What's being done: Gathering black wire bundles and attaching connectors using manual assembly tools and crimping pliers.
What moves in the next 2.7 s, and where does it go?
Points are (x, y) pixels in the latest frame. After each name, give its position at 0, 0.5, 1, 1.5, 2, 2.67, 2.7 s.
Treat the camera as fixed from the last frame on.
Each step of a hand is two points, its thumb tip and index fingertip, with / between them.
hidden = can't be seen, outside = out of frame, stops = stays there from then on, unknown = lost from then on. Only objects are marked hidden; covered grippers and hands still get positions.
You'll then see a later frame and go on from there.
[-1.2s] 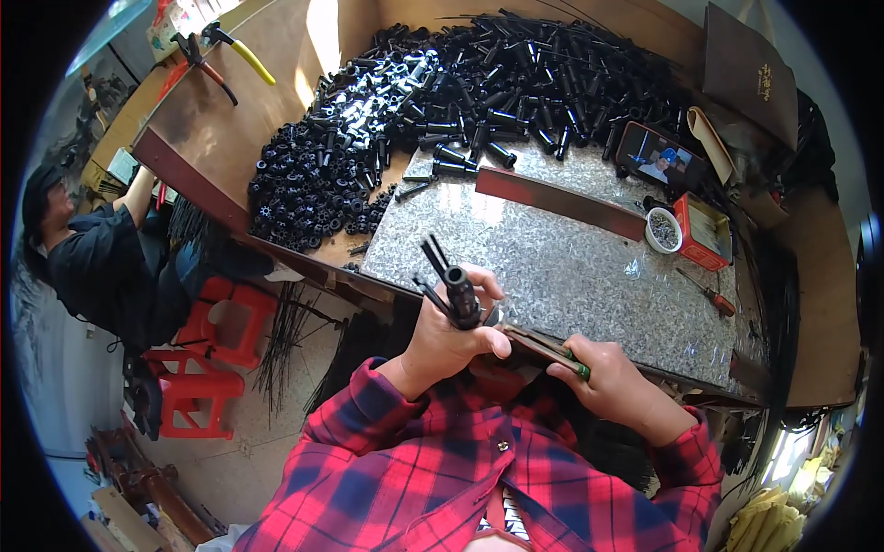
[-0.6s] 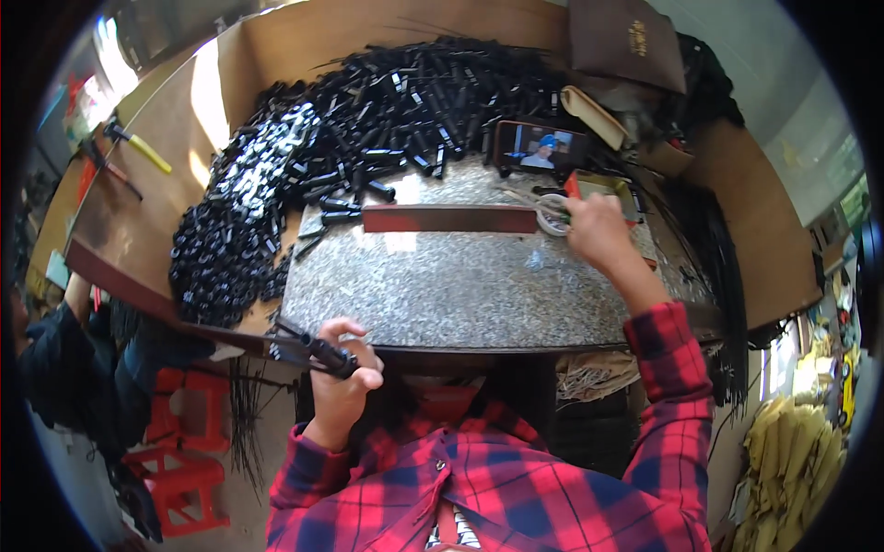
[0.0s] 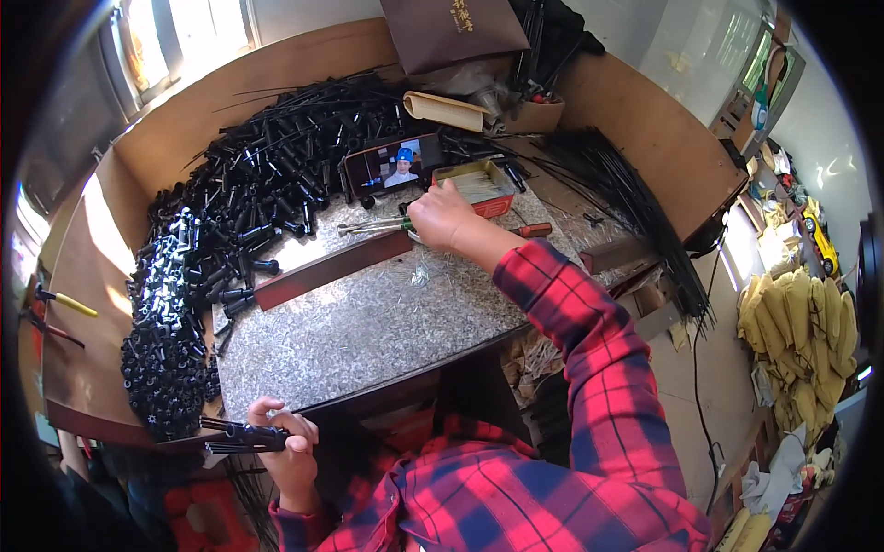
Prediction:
black plastic connector with attached ribs: (251, 437) (252, 436) (255, 433) (256, 429) (256, 427) (300, 409) (306, 406)
green-handled crimping pliers: (383, 225) (381, 217) (381, 214) (377, 220) (380, 208) (385, 265) (386, 278)
left hand: (298, 440)/(275, 400) (301, 435)/(276, 398) (305, 430)/(278, 396) (304, 428)/(278, 394) (305, 425)/(280, 393) (355, 414)/(312, 377) (360, 415)/(316, 377)
right hand: (427, 223)/(427, 226) (422, 223)/(423, 221) (423, 217)/(423, 216) (417, 226)/(420, 224) (422, 218)/(421, 216) (361, 327)/(366, 332) (357, 345)/(362, 347)

